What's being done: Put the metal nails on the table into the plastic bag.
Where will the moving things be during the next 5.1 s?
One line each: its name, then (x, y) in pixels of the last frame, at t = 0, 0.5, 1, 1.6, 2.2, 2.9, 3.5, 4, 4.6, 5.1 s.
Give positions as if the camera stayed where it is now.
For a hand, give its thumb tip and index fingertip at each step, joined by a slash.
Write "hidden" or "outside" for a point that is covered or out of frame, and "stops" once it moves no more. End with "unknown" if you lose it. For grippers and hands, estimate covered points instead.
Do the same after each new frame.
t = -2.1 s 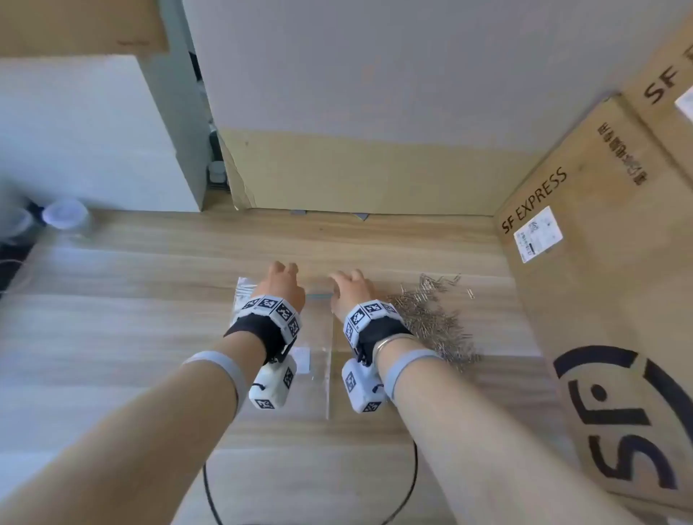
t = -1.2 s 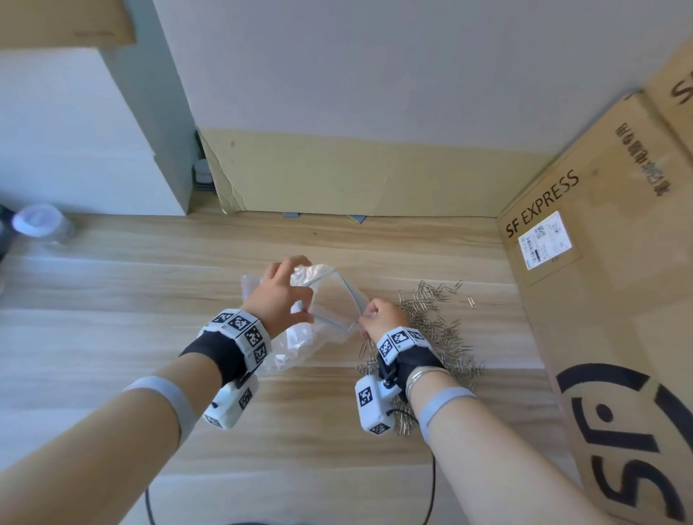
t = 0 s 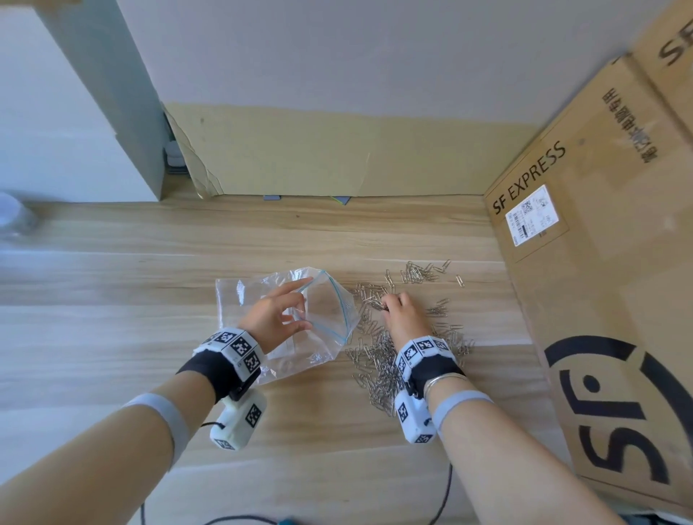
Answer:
transparent zip plastic bag: (295, 325) (297, 322) (299, 324) (302, 319) (302, 327) (300, 326) (300, 328) (308, 325) (311, 323) (310, 330)
pile of metal nails: (390, 344) (379, 349) (378, 350) (378, 350) (390, 357) (390, 362) (386, 341) (384, 359) (392, 363) (400, 361)
left hand: (310, 324)/(307, 322) (316, 322)/(310, 318) (311, 320)/(302, 322) (306, 316)/(294, 316) (308, 323)/(297, 324) (307, 322)/(299, 323) (316, 328)/(311, 331) (309, 322)/(300, 325) (313, 321)/(306, 324) (315, 329)/(308, 334)
right hand: (387, 313)/(387, 305) (344, 294)/(340, 285) (341, 279)/(340, 296) (388, 301)/(361, 300) (375, 381)/(385, 324) (389, 328)/(388, 316) (323, 301)/(321, 298) (388, 272)/(381, 277) (414, 284)/(413, 263) (439, 330)/(456, 307)

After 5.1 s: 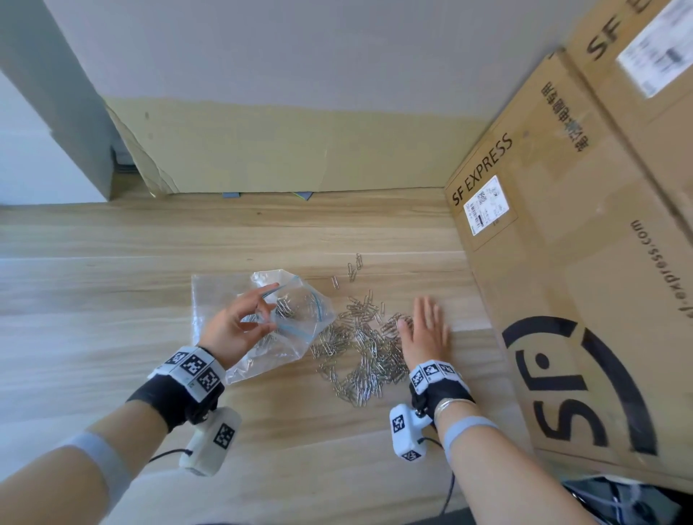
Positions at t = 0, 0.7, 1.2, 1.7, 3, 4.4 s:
pile of metal nails: (365, 352) (350, 352) (342, 347) (344, 352) (341, 345) (349, 358)
left hand: (276, 325)/(266, 330) (269, 332)/(261, 339) (263, 334)/(253, 337) (265, 326)/(257, 330) (240, 317)/(227, 321) (248, 326)/(237, 332)
right hand: (402, 319)/(418, 296) (338, 367)/(364, 318) (349, 347)/(346, 328) (342, 306)/(343, 301) (363, 313)/(330, 299) (335, 334)/(329, 327)

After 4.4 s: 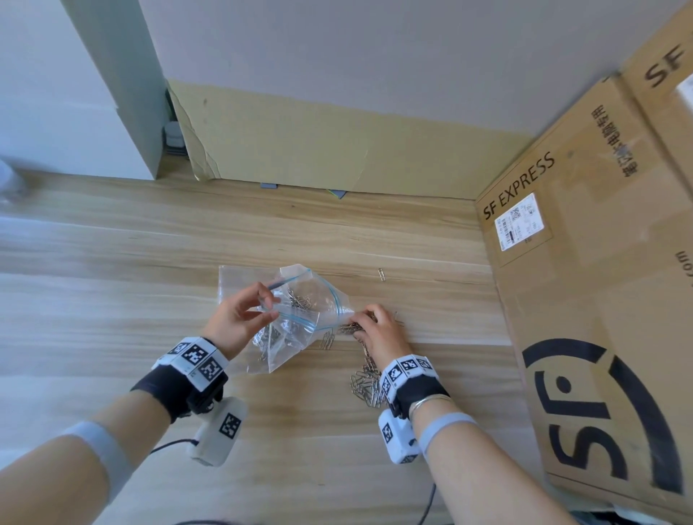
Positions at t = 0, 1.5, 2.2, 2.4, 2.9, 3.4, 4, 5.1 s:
pile of metal nails: (368, 357) (349, 345) (372, 360) (378, 364) (368, 361) (365, 350) (358, 355) (340, 347)
right hand: (356, 332)/(351, 325) (330, 283)/(313, 289) (384, 324)/(363, 319) (400, 329)/(385, 334) (383, 369)/(371, 385) (364, 369)/(386, 313) (362, 348)/(355, 338) (323, 278)/(318, 279)

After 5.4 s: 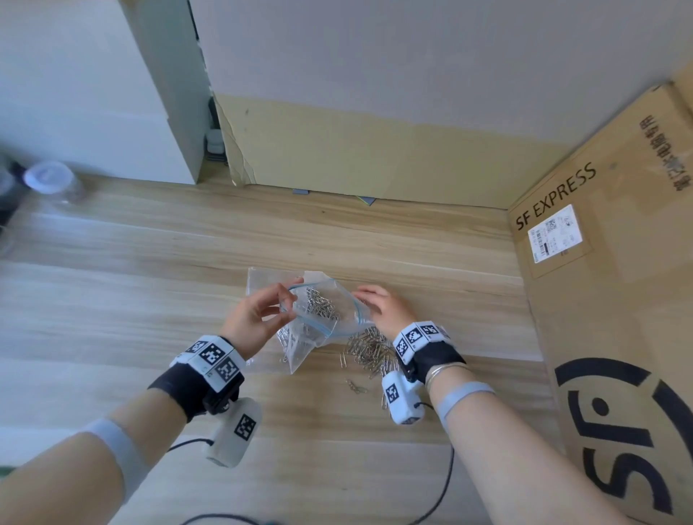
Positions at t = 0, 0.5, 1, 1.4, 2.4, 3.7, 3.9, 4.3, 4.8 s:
transparent zip plastic bag: (307, 318) (305, 317) (292, 313) (298, 316) (309, 324) (309, 322) (308, 322) (303, 323) (309, 322)
pile of metal nails: (368, 352) (368, 352) (368, 352) (386, 376) (398, 367) (397, 357) (379, 340) (391, 374) (391, 374)
left hand: (297, 313)/(289, 318) (291, 306)/(282, 310) (278, 299)/(271, 303) (292, 309)/(283, 315) (313, 320)/(307, 326) (307, 318)/(302, 325) stops
right hand: (371, 310)/(352, 295) (379, 321)/(354, 306) (363, 328)/(333, 318) (364, 355)/(354, 357) (388, 384)/(396, 320) (389, 332)/(388, 327) (352, 315)/(349, 310) (332, 305)/(323, 299) (392, 337)/(379, 329)

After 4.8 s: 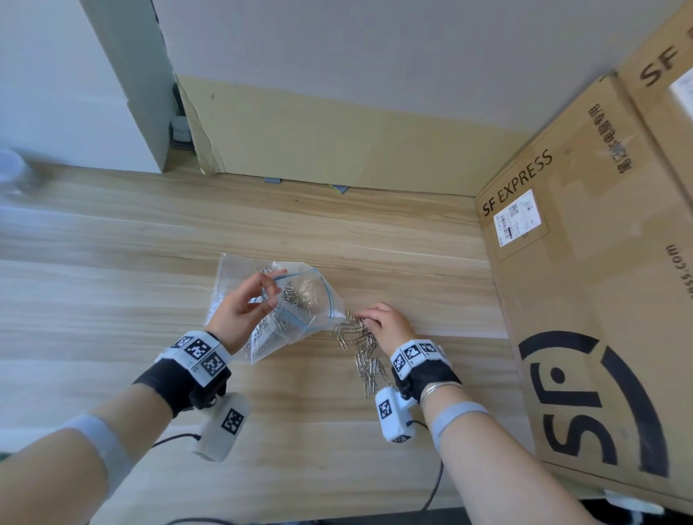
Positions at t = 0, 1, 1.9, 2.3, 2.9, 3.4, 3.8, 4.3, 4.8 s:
pile of metal nails: (363, 349) (363, 349) (358, 340) (359, 336) (361, 327) (345, 339) (345, 339) (376, 330) (368, 340)
right hand: (366, 321)/(354, 314) (402, 347)/(406, 378) (349, 358)/(353, 326) (361, 340)/(361, 334) (352, 308)/(351, 307) (303, 294)/(298, 287) (341, 325)/(336, 310) (322, 384)/(312, 360) (357, 354)/(353, 314)

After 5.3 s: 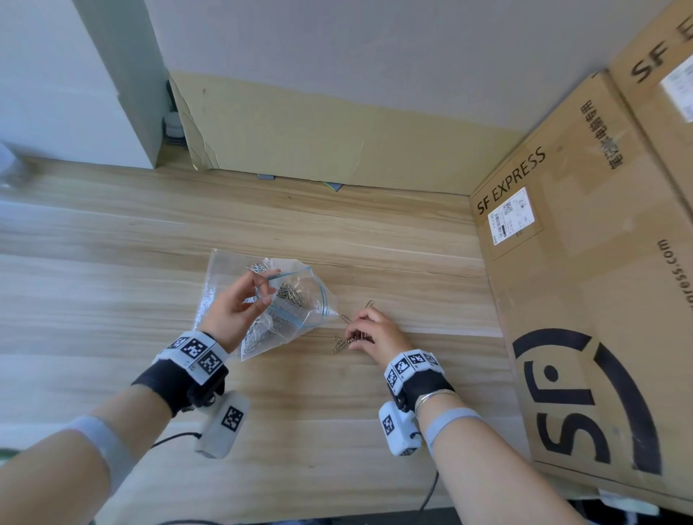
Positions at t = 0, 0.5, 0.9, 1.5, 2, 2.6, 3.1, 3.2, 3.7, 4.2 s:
transparent zip plastic bag: (276, 304) (275, 302) (276, 302) (271, 300) (292, 275) (309, 285) stops
pile of metal nails: (355, 336) (353, 335) (342, 328) (345, 331) (345, 331) (345, 331) (352, 331) (347, 334) (346, 330) (359, 315)
left hand: (271, 297)/(265, 303) (274, 295)/(268, 300) (280, 293)/(272, 298) (267, 287)/(261, 292) (270, 259)/(264, 262) (292, 271)/(284, 271) (292, 272)/(286, 271) (295, 271)/(286, 267) (295, 272)/(285, 262) (291, 270)/(282, 260)
right hand: (351, 349)/(347, 340) (350, 328)/(346, 329) (312, 296)/(307, 297) (323, 307)/(322, 295) (338, 250)/(337, 265) (371, 309)/(363, 308) (338, 362)/(352, 309) (334, 355)/(342, 311) (342, 330)/(340, 323) (364, 305)/(364, 302)

